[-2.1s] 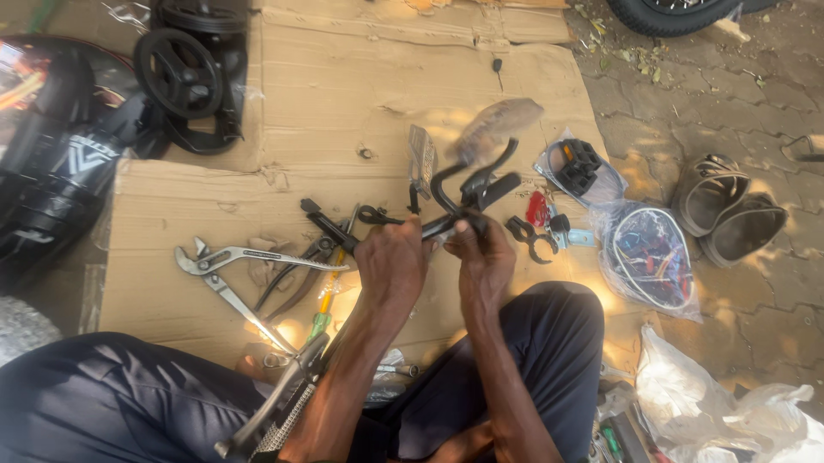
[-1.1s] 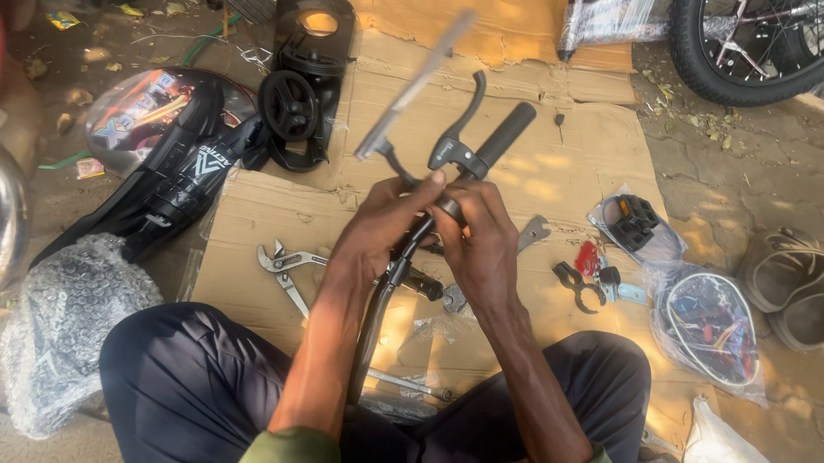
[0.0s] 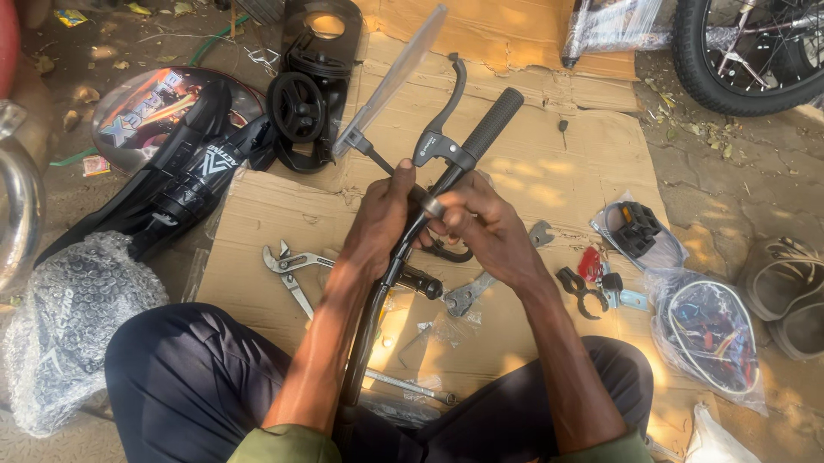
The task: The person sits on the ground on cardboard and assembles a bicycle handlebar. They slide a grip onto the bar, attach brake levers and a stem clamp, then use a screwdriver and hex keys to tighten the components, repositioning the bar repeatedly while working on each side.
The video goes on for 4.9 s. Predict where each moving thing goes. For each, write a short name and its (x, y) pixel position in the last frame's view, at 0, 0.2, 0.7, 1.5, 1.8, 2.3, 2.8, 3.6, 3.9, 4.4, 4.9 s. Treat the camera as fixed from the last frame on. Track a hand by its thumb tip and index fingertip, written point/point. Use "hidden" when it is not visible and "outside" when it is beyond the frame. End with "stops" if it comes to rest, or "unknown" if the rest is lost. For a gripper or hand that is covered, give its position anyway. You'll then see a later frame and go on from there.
black bicycle handlebar with grips and brake levers: (397, 266) (398, 271) (398, 270) (399, 275) (393, 271) (390, 266) (383, 266) (385, 270) (388, 256) (358, 244) (340, 199)
clear hand guard with black bracket: (386, 90) (382, 96) (398, 89) (401, 102) (391, 102) (379, 88) (371, 83) (392, 114) (382, 87) (461, 95) (473, 34)
left hand: (404, 161)/(430, 208) (413, 163)/(430, 209) (405, 153)/(438, 195) (397, 155)/(416, 185) (387, 153)/(406, 176) (381, 148)/(406, 184) (386, 149)/(416, 192) (439, 174)/(438, 209) (441, 175)/(428, 171) (469, 189)/(458, 176) (446, 162)/(443, 138)
right hand: (447, 215)/(430, 208) (435, 220)/(433, 228) (469, 181)/(449, 195) (460, 194)/(455, 229) (448, 198)/(444, 214) (459, 182)/(415, 195) (454, 177)/(403, 182) (483, 108)/(525, 76) (464, 97)/(482, 75) (518, 131)/(543, 128) (500, 106)/(518, 105)

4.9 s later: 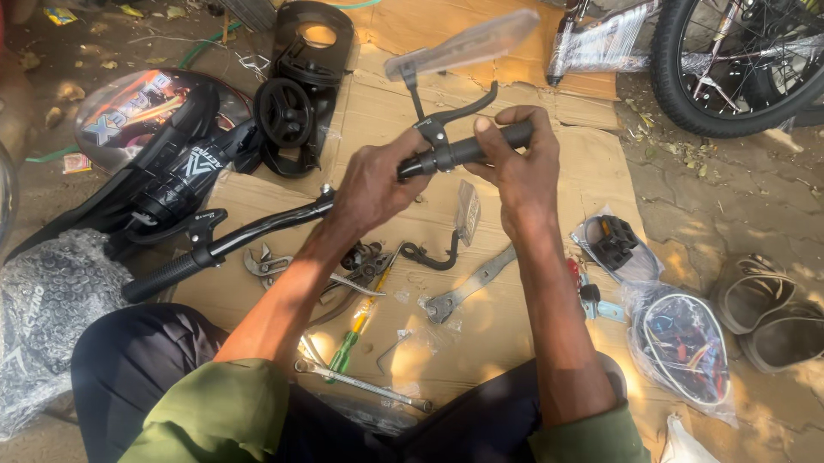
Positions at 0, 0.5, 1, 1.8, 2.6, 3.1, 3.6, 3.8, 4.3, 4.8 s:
black bicycle handlebar with grips and brake levers: (324, 206) (298, 223) (293, 228) (266, 233) (264, 239) (260, 240) (277, 234) (278, 234) (281, 236) (297, 234)
clear hand guard with black bracket: (457, 51) (412, 56) (408, 48) (353, 66) (443, 126) (441, 120) (445, 111) (448, 106) (443, 98) (424, 83)
clear hand guard with black bracket: (463, 221) (463, 221) (463, 221) (466, 221) (557, 239) stops
small black screw: hidden hidden hidden hidden (455, 257) (467, 264) (386, 178) (390, 176) (406, 184) hidden
left hand: (429, 172)/(427, 149) (402, 175)/(390, 153) (400, 183)/(390, 154) (370, 170)/(370, 143) (360, 154)/(374, 166) (366, 155)/(381, 162) (380, 161)/(391, 171) (382, 164)/(393, 169) (391, 186)/(392, 173) (394, 196)/(380, 186)
right hand: (482, 120)/(499, 120) (428, 117)/(453, 109) (423, 121)/(452, 110) (448, 248)/(477, 233) (499, 260)/(501, 252) (461, 261)/(465, 264) (391, 189)/(395, 179) (394, 179)/(400, 173) (411, 194)/(412, 191) (435, 255)/(436, 248)

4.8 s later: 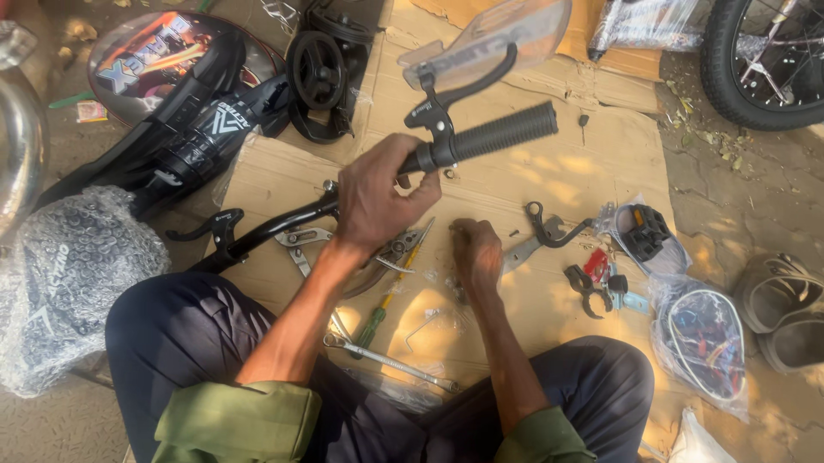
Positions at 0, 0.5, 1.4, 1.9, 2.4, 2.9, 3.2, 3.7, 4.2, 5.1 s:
black bicycle handlebar with grips and brake levers: (330, 203) (345, 218) (346, 206) (341, 203) (338, 200) (356, 213) (361, 222) (363, 224) (365, 214) (374, 203)
clear hand guard with black bracket: (483, 45) (516, 59) (504, 24) (487, 10) outside (538, 51) (554, 101) (557, 100) (535, 67) (505, 50)
left hand: (435, 170)/(422, 157) (453, 199)/(436, 176) (455, 185)/(428, 165) (444, 174)/(413, 163) (407, 184)/(395, 151) (446, 183)/(458, 181) (453, 198)/(458, 195) (458, 189)/(478, 196) (458, 173)/(471, 179) (461, 149)/(473, 160)
right hand: (457, 231)/(458, 225) (489, 229)/(492, 215) (489, 186)/(484, 179) (471, 143)/(478, 170) (466, 137)/(483, 157) (494, 184)/(496, 205) (518, 220)/(510, 233) (544, 290)/(542, 279) (528, 228)/(520, 211) (480, 158)/(464, 141)

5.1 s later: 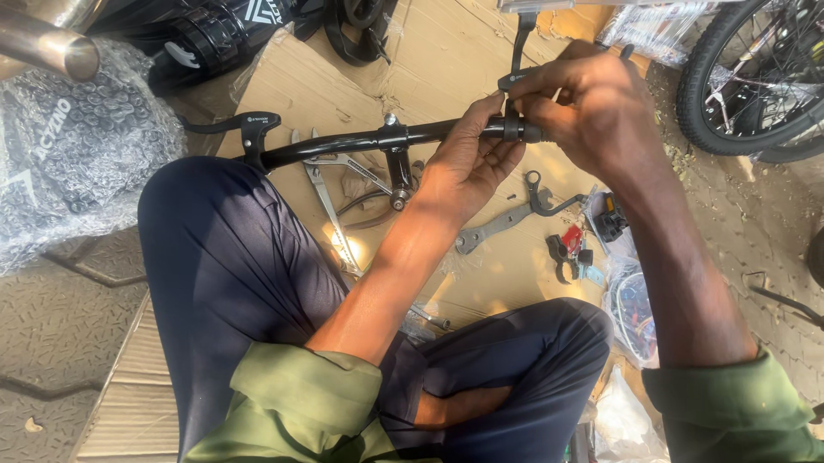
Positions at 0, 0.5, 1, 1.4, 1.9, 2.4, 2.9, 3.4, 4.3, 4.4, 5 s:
clear hand guard with black bracket: (566, 5) outside (620, 0) (625, 8) (620, 2) (616, 1) (614, 1) (617, 6) (613, 7) outside outside
left hand: (495, 97)/(500, 112) (491, 93)/(502, 110) (491, 96)/(504, 111) (492, 99)/(504, 112) (489, 97)/(501, 115) (487, 94)/(495, 113) (487, 92)/(498, 112) (488, 101)/(501, 118) (482, 97)/(495, 116) (484, 97)/(499, 114) (471, 91)/(498, 128)
right hand: (526, 107)/(514, 86) (524, 104)/(512, 93) (525, 105)/(513, 92) (516, 114)/(513, 94) (501, 109)/(524, 99) (521, 150)/(503, 129) (504, 149)/(521, 110) (499, 151)/(519, 112) (495, 151)/(509, 113) (491, 153)/(517, 107) (531, 131)/(557, 103)

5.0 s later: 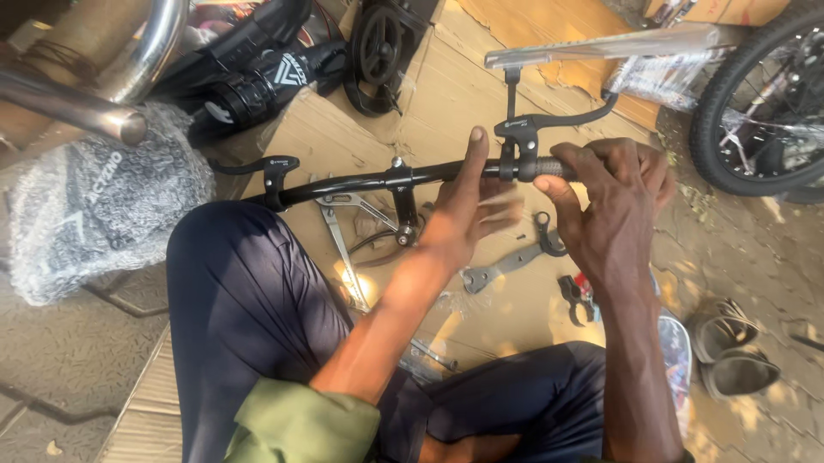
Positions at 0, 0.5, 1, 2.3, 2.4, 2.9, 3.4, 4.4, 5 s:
black bicycle handlebar with grips and brake levers: (400, 176) (387, 157) (372, 142) (371, 143) (370, 143) (345, 148) (344, 151) (355, 149) (356, 149)
clear hand guard with black bracket: (595, 48) (494, 68) (555, 42) (548, 4) (555, 40) outside (507, 9) (502, 12) (501, 14)
yellow and green screwdriver: (393, 288) (393, 288) (393, 288) (485, 248) (481, 249) (495, 236) (498, 223) stops
left hand: (478, 142)/(505, 175) (497, 159)/(484, 123) (476, 147)/(474, 106) (466, 135)/(467, 117) (466, 124)/(468, 113) (457, 91)/(456, 88) (455, 112)/(455, 94) (457, 126)/(456, 90) (456, 126)/(456, 90)
right hand: (533, 179)/(557, 154) (516, 152)/(534, 128) (442, 251)/(451, 241) (456, 297)/(466, 274) (455, 302)/(466, 275) (468, 290)/(483, 261) (470, 276)/(486, 245) (474, 280)/(489, 251) (475, 282)/(491, 251)

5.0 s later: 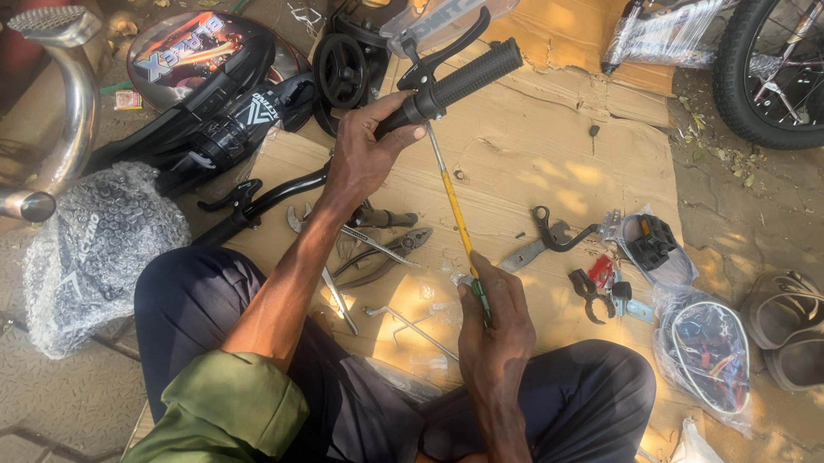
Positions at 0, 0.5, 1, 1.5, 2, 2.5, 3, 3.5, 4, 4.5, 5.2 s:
clear hand guard with black bracket: (448, 15) (449, 19) (458, 7) outside outside outside outside (459, 4) (440, 22) stops
yellow and green screwdriver: (461, 229) (460, 228) (460, 231) (459, 231) (461, 247) (458, 243) (461, 242) (459, 227) (458, 220) stops
left hand: (426, 135)/(421, 99) (428, 134)/(422, 100) (428, 139)/(425, 103) (429, 134)/(422, 107) (435, 148)/(424, 114) (435, 149)/(423, 115) (435, 149)/(425, 115) (425, 118)/(421, 94) (420, 108)/(414, 93) stops
right hand: (465, 290)/(477, 257) (464, 288)/(476, 257) (478, 279)/(473, 265) (477, 280)/(469, 271) (488, 285)/(464, 280) (467, 291)/(462, 280) (463, 290)/(467, 269) (462, 280)/(471, 255) (456, 277)/(471, 244) (464, 274)/(474, 241) (458, 271)/(475, 242)

